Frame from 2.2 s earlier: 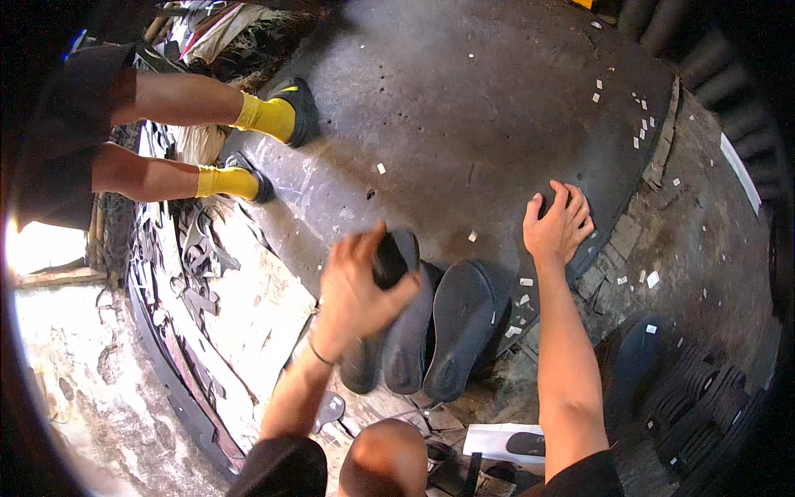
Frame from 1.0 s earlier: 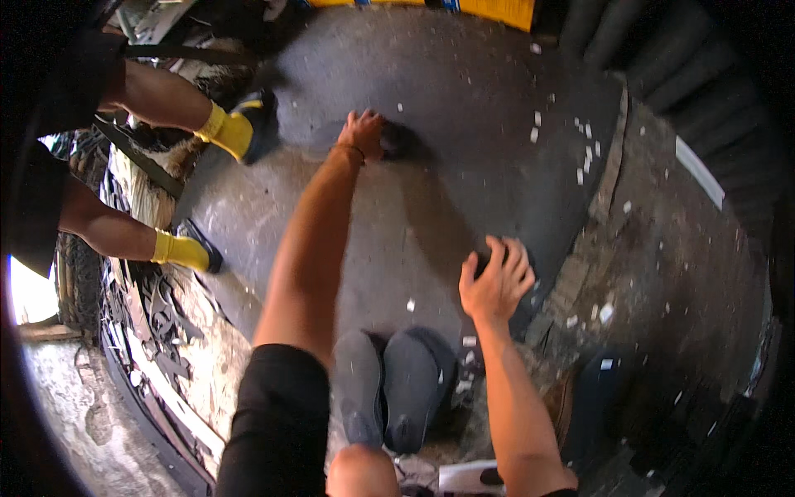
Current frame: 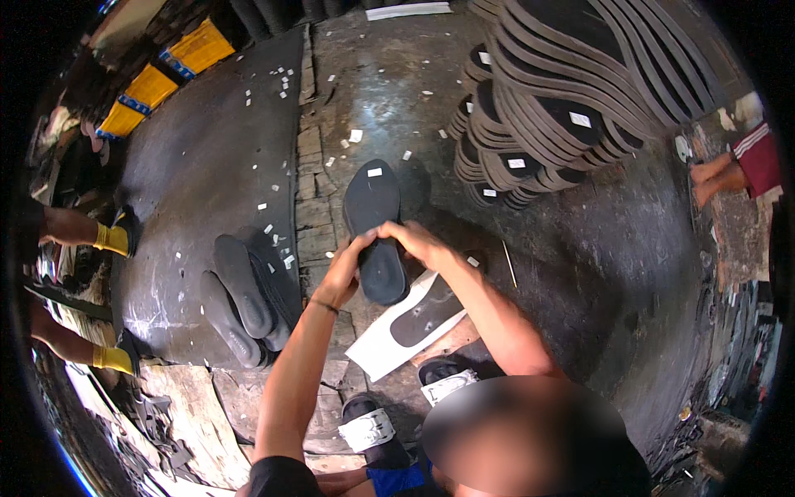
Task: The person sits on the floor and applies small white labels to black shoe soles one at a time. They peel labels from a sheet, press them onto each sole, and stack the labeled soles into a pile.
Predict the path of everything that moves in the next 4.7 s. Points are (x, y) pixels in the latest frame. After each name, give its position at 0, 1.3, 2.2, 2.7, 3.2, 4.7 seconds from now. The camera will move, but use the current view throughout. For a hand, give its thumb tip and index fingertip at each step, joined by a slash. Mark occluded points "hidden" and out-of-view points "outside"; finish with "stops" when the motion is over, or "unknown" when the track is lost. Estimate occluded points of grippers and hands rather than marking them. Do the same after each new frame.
black sole template with white label: (426, 314) (434, 263) (430, 274) (438, 264) (409, 269) (433, 266)
thin marking stick: (509, 265) (503, 208) (474, 238) (396, 287) (454, 268) (391, 292)
stack of labeled black soles: (376, 226) hidden hidden hidden hidden (363, 256)
left hand: (372, 238)/(376, 244) (420, 320)/(400, 282) (417, 326)/(406, 302) (420, 327)/(401, 309) (396, 307)/(372, 288) (416, 330)/(395, 312)
right hand: (380, 233)/(386, 242) (486, 224)/(483, 218) (460, 245)/(463, 242) (396, 290)/(400, 283) (434, 283)/(436, 280) (389, 295)/(392, 291)

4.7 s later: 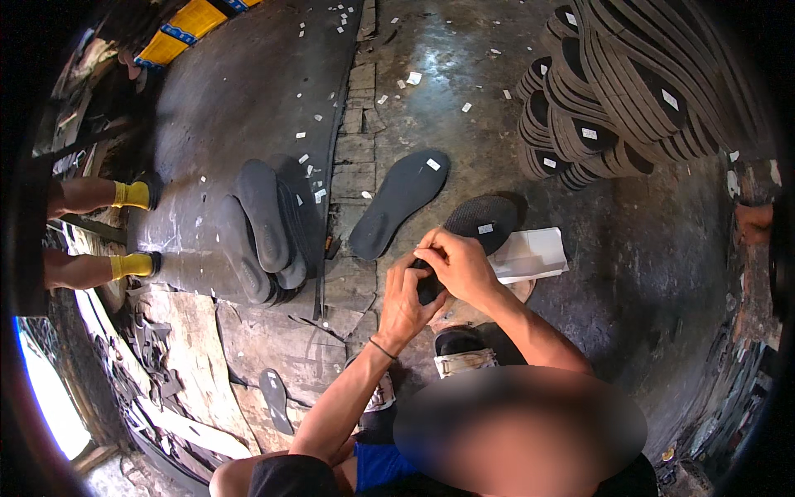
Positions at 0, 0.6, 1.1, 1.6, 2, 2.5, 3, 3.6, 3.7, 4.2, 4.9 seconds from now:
black sole template with white label: (475, 227) (461, 242) (408, 193) (463, 236) (463, 237) (476, 224) (415, 198) (465, 239) (463, 240) (464, 240) (472, 236)
thin marking stick: (426, 246) (519, 207) (536, 206) (528, 201) (520, 203) (431, 244) (538, 218) (528, 200) (521, 204) (511, 203) (530, 205)
left hand: (443, 294)/(425, 270) (445, 291)/(424, 269) (405, 242)/(381, 218) (448, 290)/(433, 264) (449, 289)/(435, 263) (450, 291)/(431, 267) (411, 252)/(391, 229) (451, 291)/(435, 264) stops
right hand: (423, 249)/(427, 245) (490, 218)/(493, 218) (520, 207)/(521, 202) (510, 214)/(514, 206) (503, 209)/(505, 205) (433, 250)/(438, 246) (513, 222)/(513, 216) (512, 208)/(516, 201) (502, 210)/(505, 207) (495, 210)/(500, 211) (445, 264)/(449, 261)

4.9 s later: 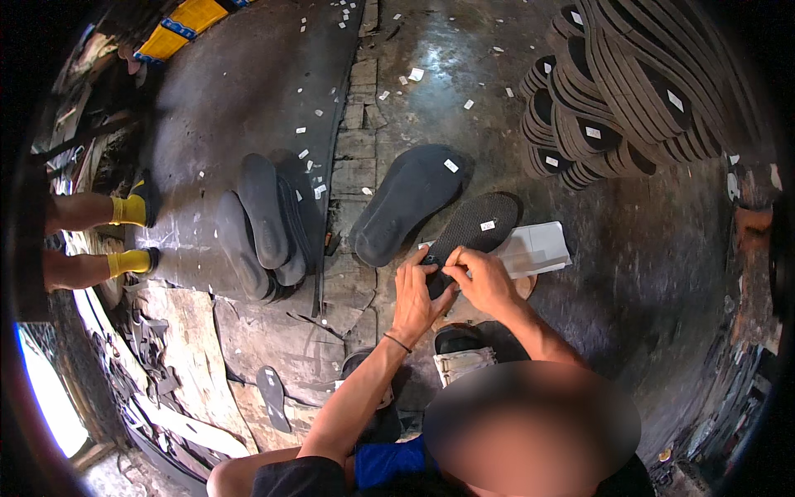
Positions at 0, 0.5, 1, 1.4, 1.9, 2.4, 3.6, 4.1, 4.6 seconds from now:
black sole template with white label: (472, 234) (460, 229) (468, 237) (478, 227) (469, 230) (460, 244) stops
thin marking stick: (531, 204) (544, 206) (530, 204) (442, 238) (491, 243) hidden hidden hidden hidden
stack of labeled black soles: (407, 203) (407, 203) (407, 203) (407, 203) (407, 203) (416, 189) (417, 258) hidden hidden
left hand: (452, 288)/(432, 265) (438, 273)/(418, 246) (453, 287)/(437, 262) (452, 288)/(434, 266) (444, 281)/(425, 258) (406, 200)/(375, 181) (390, 290)/(398, 210) unknown
right hand: (445, 262)/(450, 258) (521, 211)/(520, 203) (505, 208)/(510, 200) (432, 246)/(438, 244) (468, 255)/(473, 251) (463, 235)/(470, 218) (439, 284)/(450, 217) unknown

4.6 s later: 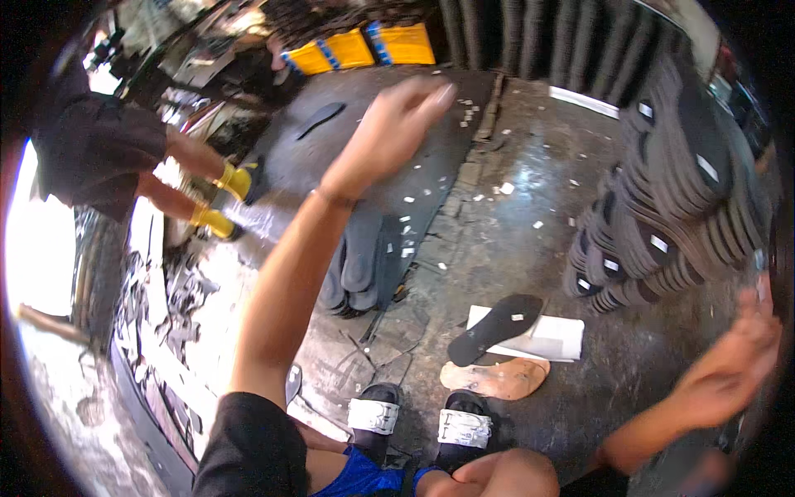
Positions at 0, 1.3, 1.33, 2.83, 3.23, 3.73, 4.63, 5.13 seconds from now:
black sole template with white label: (497, 327) (497, 327) (497, 327) (503, 327) (584, 329) (501, 318) (506, 318) (468, 278)
thin marking stick: hidden (544, 314) (545, 313) (551, 312) (652, 345) (544, 295) (549, 304) (552, 310)
stack of plain black soles: (361, 255) (454, 296) (453, 295) (455, 293) (489, 328) hidden hidden (462, 286)
left hand: (442, 106)/(441, 104) (439, 329)/(425, 281) (438, 331)/(426, 282) (437, 325)/(426, 281) (487, 342)/(479, 302) (463, 359)/(466, 332) (463, 367)/(459, 343) (450, 320)/(447, 293)

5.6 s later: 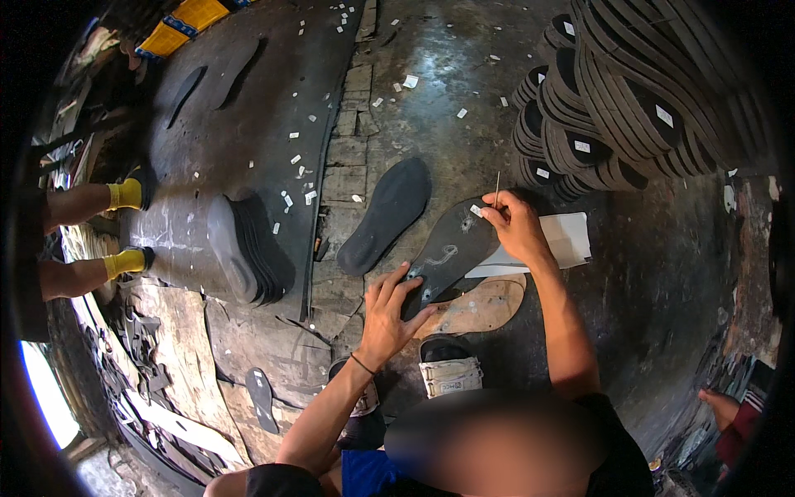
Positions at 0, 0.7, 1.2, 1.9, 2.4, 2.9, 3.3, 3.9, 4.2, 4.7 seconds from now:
black sole template with white label: (450, 252) (454, 245) (445, 248) (461, 233) (411, 214) (450, 249) (441, 253) (435, 229) (443, 248) (448, 248)
thin marking stick: (497, 193) hidden hidden hidden (486, 238) (491, 196) (471, 211) (473, 251) (482, 229) (493, 200)
left hand: (428, 309)/(416, 280) (427, 312)/(414, 284) (420, 302)/(408, 275) (431, 307)/(418, 282) (405, 279)/(387, 253) (431, 304)/(417, 277) (431, 304)/(417, 278) (415, 288)/(400, 259) (421, 296)/(407, 268) (432, 300)/(420, 274)
right hand: (484, 212)/(485, 202) (425, 285)/(431, 281) (493, 209)/(489, 197) (425, 251)/(432, 249) (463, 248)/(467, 245) (483, 210)/(483, 202) (459, 213)/(465, 214) (446, 264)/(451, 260) (491, 208)/(487, 198) (471, 211)/(476, 207)

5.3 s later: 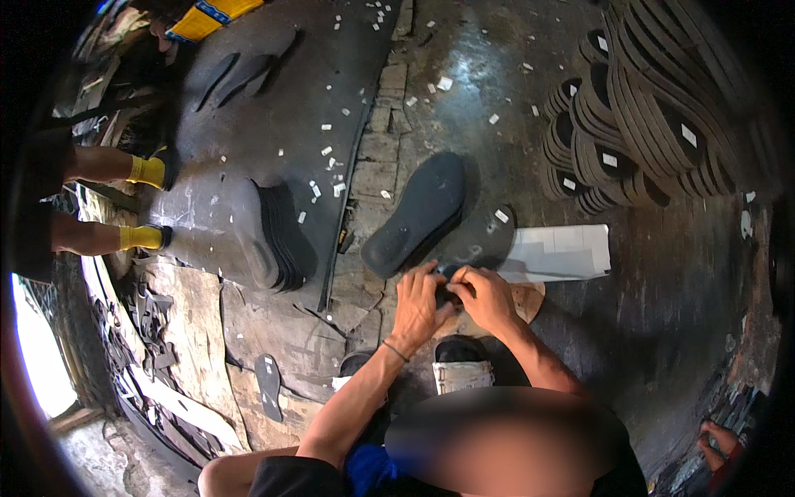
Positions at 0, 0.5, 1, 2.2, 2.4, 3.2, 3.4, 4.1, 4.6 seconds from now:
black sole template with white label: (481, 242) (491, 265) (494, 272) (598, 264) (508, 244) (468, 267) (458, 268) (410, 239) (466, 267)
thin marking stick: (530, 222) (540, 235) hidden hidden hidden (525, 235) (502, 243) (522, 262) (530, 233)
stack of plain black soles: (415, 215) (431, 196) (467, 209) (462, 127) stops
stack of plain black soles: (265, 235) (265, 235) (265, 235) (493, 253) (466, 260) stops
left hand: (449, 303)/(439, 278) (430, 243)/(397, 196) (472, 226)/(435, 192) (487, 291)/(473, 242) (458, 307)/(452, 261) (440, 320)/(434, 290) (441, 321)/(431, 292) (396, 295)/(376, 270) (440, 319)/(428, 289)
right hand: (452, 280)/(457, 277) (527, 249)/(523, 240) (520, 259)/(532, 246) (639, 270)/(668, 223) (590, 223)/(585, 207) (507, 240)/(512, 237) (475, 255)/(478, 252) (497, 268)/(500, 261) (513, 244)/(517, 230)

